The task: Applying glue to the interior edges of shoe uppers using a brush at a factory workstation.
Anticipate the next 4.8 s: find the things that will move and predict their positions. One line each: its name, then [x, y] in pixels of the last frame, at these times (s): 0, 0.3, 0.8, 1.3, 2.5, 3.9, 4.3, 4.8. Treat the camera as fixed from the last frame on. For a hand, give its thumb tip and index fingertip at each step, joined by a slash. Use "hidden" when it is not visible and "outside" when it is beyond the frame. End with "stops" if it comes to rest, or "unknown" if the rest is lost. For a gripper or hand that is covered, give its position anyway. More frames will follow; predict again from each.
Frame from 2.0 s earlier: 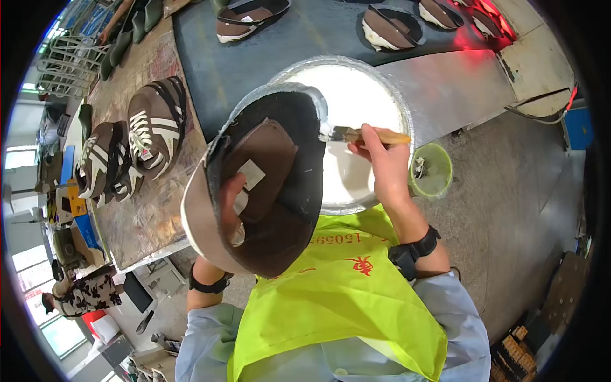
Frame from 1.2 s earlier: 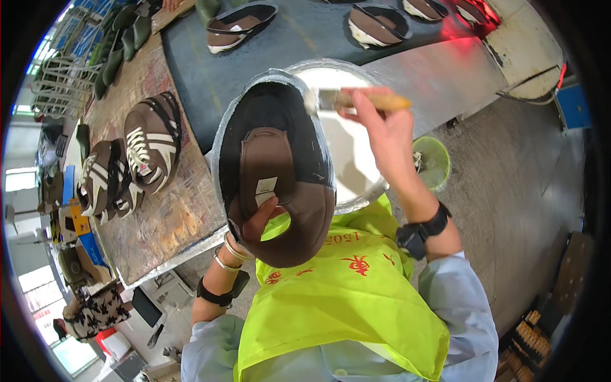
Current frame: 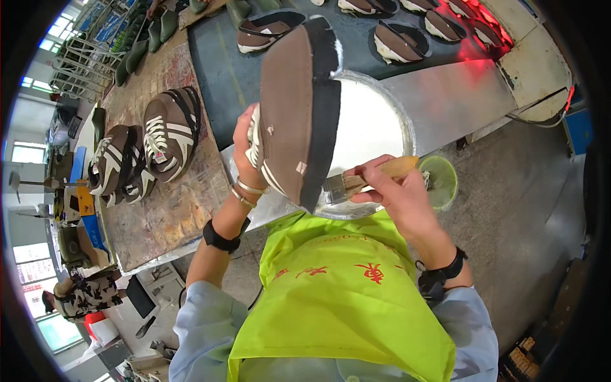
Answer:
wooden-handled glue brush: [368, 178] [376, 141] [378, 150] [406, 111] [442, 132] [413, 131] [400, 122] [402, 147]
brown shoe upper with white stripes: [296, 115] [242, 112] [253, 109] [276, 73] [323, 44] stops
brown shoe upper with white stripes: [169, 136] [169, 136] [169, 136] [169, 136] [169, 136] [169, 136] [152, 150] [196, 210]
left hand: [266, 137]/[254, 115] [257, 126]/[280, 120] [260, 128]/[280, 126] [259, 93]/[263, 83] outside [177, 164]/[166, 121] [138, 171]/[134, 147] [203, 251]/[195, 231]
right hand: [370, 168]/[360, 171] [376, 140]/[371, 137] [380, 153]/[378, 143] [405, 119]/[409, 109] [451, 132]/[440, 125] [437, 125]/[428, 114] [418, 115]/[409, 109] [415, 140]/[404, 133]

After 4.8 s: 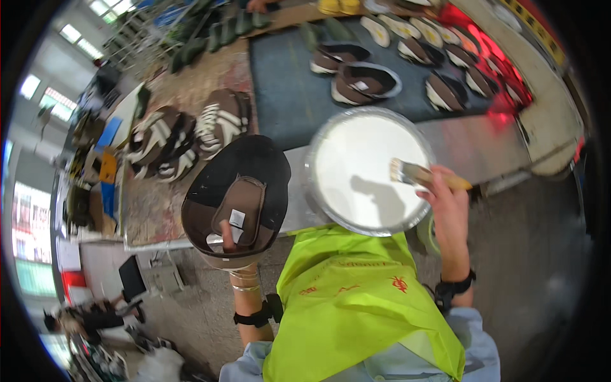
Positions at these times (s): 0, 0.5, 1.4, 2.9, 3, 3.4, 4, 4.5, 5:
wooden-handled glue brush: [427, 178] [383, 161] [394, 174] [408, 139] [409, 137] [397, 160] [387, 172] [403, 152] [398, 154]
brown shoe upper with white stripes: [236, 201] [277, 193] [298, 177] [331, 185] [331, 184] [326, 163] [324, 164] [310, 160] [319, 169]
left hand: [228, 242]/[225, 222] [254, 208]/[248, 185] [276, 180]/[273, 157] [314, 213]/[315, 200] [314, 216]/[316, 201] [314, 192]/[314, 178] [311, 191]/[309, 179] [290, 195]/[295, 180] [304, 201]/[306, 189]
right hand: [438, 172]/[430, 166] [378, 162]/[380, 162] [389, 176]/[388, 174] [410, 137]/[406, 132] [409, 136]/[405, 133] [394, 158]/[391, 156] [385, 168]/[382, 169] [402, 152]/[397, 151] [392, 157]/[394, 151]

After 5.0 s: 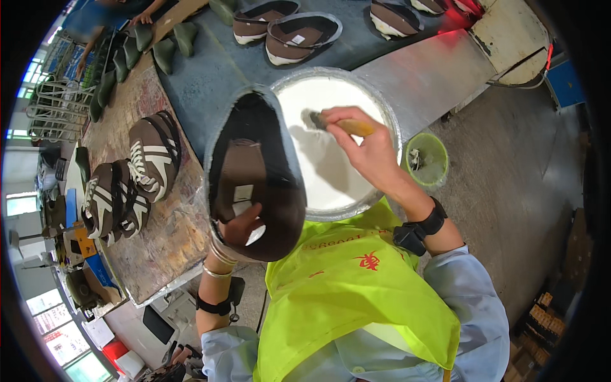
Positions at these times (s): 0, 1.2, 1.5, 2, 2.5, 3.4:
wooden-handled glue brush: [338, 123] [323, 175] [321, 175] [319, 181] [327, 153] [352, 108]
brown shoe upper with white stripes: [255, 176] [245, 139] [225, 141] [215, 146] [235, 153] [202, 81]
left hand: [256, 211]/[253, 197] [223, 156]/[215, 136] [208, 155]/[209, 138] [210, 148]/[211, 134] [236, 169]/[230, 154] [210, 101]/[214, 95]
right hand: [332, 130]/[333, 121] [325, 173]/[316, 170] [324, 167]/[314, 170] [327, 174]/[312, 171] [324, 164]/[318, 154] [354, 116]/[349, 106]

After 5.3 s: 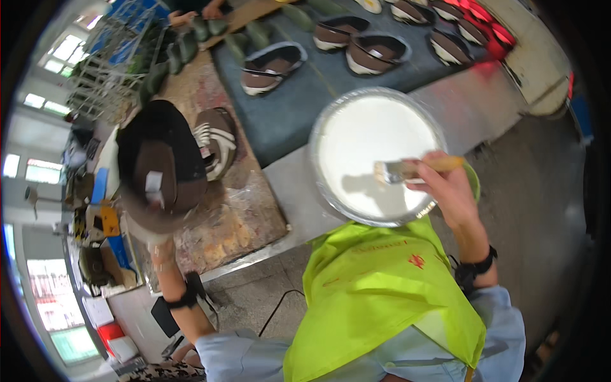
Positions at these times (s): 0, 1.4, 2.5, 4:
wooden-handled glue brush: [418, 169] [405, 158] [405, 155] [393, 160]
brown shoe upper with white stripes: [160, 170] [341, 167] [303, 151] [298, 152]
left hand: [170, 204]/[153, 191] [266, 172]/[279, 173] [289, 206]/[285, 192] [267, 163]/[274, 157]
right hand: [419, 163]/[412, 161] [400, 161]/[399, 159] [409, 149]/[400, 150] [393, 159]/[387, 156]

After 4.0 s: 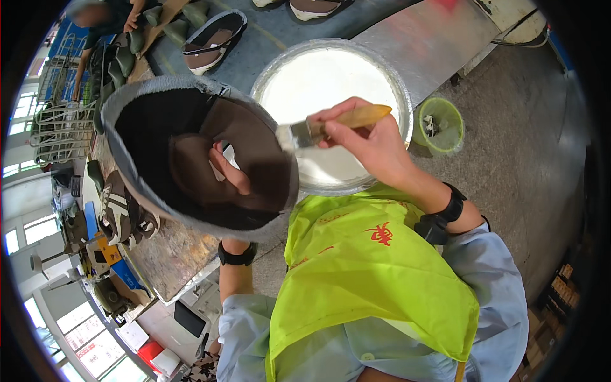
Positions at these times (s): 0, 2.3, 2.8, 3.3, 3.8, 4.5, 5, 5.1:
wooden-handled glue brush: [332, 125] [360, 90] [362, 115] [342, 134] [345, 124] [338, 135] [337, 140] [336, 141]
brown shoe upper with white stripes: [200, 158] [255, 58] [247, 51] stops
left hand: [211, 157]/[219, 147] [222, 85]/[228, 84] [224, 148]/[225, 142] [242, 189]/[245, 177] [237, 190]/[239, 174] [273, 161]/[262, 150] [286, 156]/[276, 148] [288, 155]/[280, 147]
right hand: [330, 125]/[325, 122] [358, 91]/[353, 91] [356, 117]/[359, 114] [337, 139]/[332, 132] [337, 132]/[332, 128] [338, 142]/[333, 129] [336, 148]/[329, 137] [336, 149]/[329, 139]

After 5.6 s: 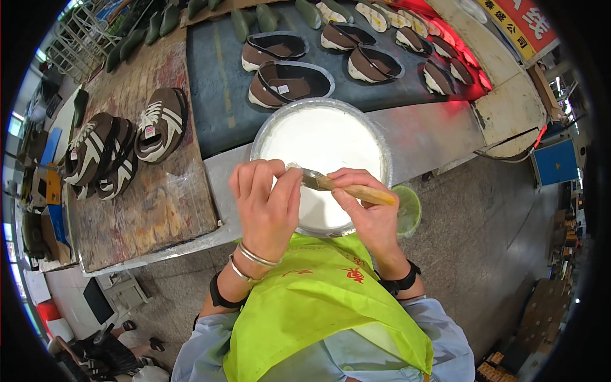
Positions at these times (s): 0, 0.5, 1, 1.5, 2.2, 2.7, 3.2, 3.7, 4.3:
wooden-handled glue brush: [342, 186] [340, 190] [337, 196] [331, 210] [317, 231] [321, 233] [328, 219] [317, 222] [324, 230]
left hand: [294, 183]/[298, 173] [291, 182]/[293, 174] [285, 181]/[286, 175] [275, 173]/[275, 167] [256, 152]/[255, 147] [235, 122]/[232, 119] [211, 176]/[209, 166] [217, 195]/[206, 178] [202, 210]/[202, 201]
right hand: [336, 194]/[335, 184] [334, 197]/[333, 188] [331, 204]/[332, 193] [329, 215]/[327, 207] [324, 240]/[318, 233] [327, 246]/[320, 238] [330, 226]/[326, 221] [322, 228]/[318, 222] [327, 236]/[323, 232]

